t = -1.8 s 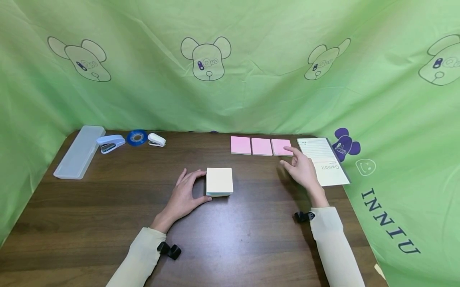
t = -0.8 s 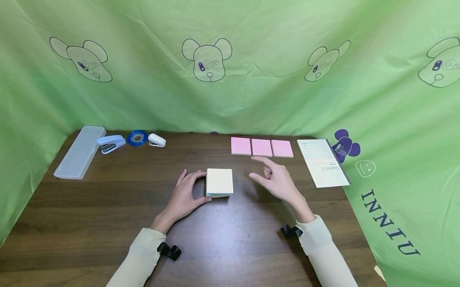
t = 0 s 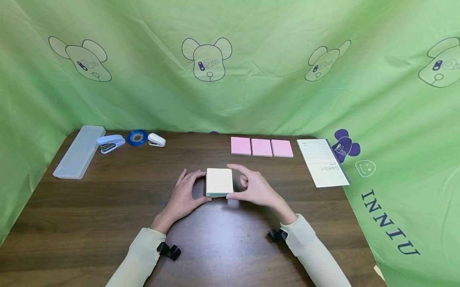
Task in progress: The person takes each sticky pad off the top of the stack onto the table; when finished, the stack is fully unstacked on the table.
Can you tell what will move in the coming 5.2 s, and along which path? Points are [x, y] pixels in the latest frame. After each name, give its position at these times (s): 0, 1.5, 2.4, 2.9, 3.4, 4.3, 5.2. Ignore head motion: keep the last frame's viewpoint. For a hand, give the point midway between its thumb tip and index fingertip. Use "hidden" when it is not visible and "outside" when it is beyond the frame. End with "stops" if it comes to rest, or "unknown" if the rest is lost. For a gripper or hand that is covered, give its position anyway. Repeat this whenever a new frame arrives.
yellow sticky pad: [219, 180] [226, 180] [234, 177] [240, 171] [245, 166] [243, 170] [242, 168]
right hand: [230, 182] [230, 183] [239, 181] [244, 175] [250, 169] [247, 172] [250, 170]

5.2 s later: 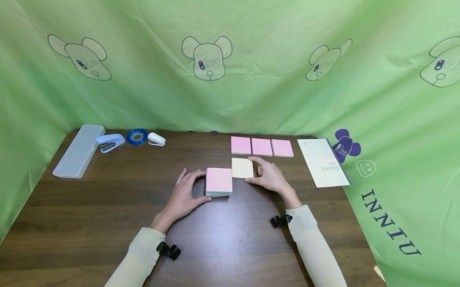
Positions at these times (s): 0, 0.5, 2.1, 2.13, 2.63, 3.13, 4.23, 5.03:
pink sticky pad: [219, 179] [219, 179] [219, 179] [219, 179] [219, 179] [219, 179] [226, 180] [231, 179]
right hand: [250, 169] [249, 167] [246, 164] [245, 164] [236, 173] [228, 181] [233, 184] [239, 183]

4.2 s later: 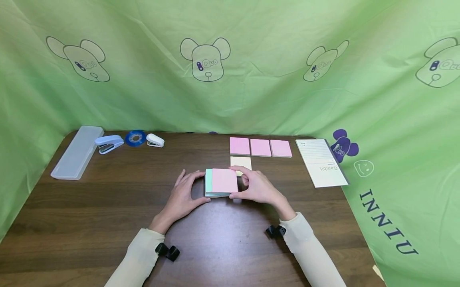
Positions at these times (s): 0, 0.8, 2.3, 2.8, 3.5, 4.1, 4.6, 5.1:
pink sticky pad: [225, 180] [230, 179] [257, 172] [265, 170] [264, 171] stops
right hand: [232, 184] [237, 183] [265, 176] [272, 175] [273, 173] [271, 169] stops

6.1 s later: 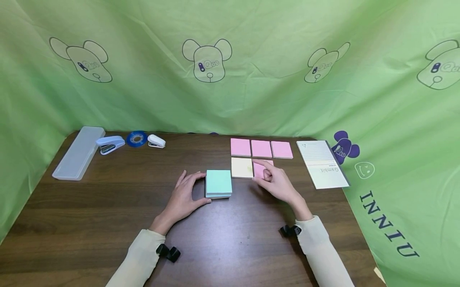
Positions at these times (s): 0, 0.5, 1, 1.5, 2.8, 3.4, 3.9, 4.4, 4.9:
green sticky pad: [218, 182] [218, 182] [218, 182] [219, 181] [225, 183] [228, 183] [237, 182] [253, 178] [269, 174]
right hand: [257, 171] [243, 179] [233, 182] [230, 182] [233, 186] [236, 187] [245, 186] [260, 180] [276, 176]

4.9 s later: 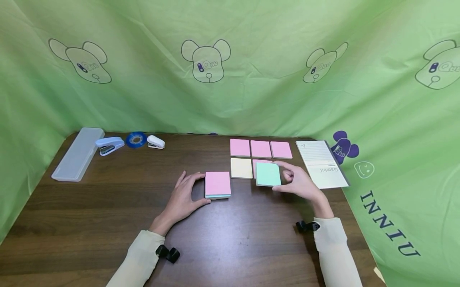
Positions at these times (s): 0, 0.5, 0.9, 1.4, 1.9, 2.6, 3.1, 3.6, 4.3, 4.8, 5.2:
green sticky pad: [268, 174] [280, 172] [288, 173] stops
right hand: [276, 177] [289, 174] [296, 175] [298, 176] [297, 173] [296, 172] [291, 170] [273, 170] [248, 180] [234, 185] [229, 184]

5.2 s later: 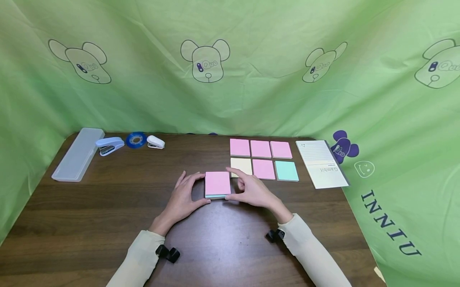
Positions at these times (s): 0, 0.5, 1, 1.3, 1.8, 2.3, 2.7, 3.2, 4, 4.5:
pink sticky pad: [218, 183] [220, 183] [222, 184] [225, 184] [232, 184] [242, 187] [245, 189] stops
right hand: [229, 184] [231, 185] [230, 186] [233, 188] [239, 187] [250, 190] [253, 193] stops

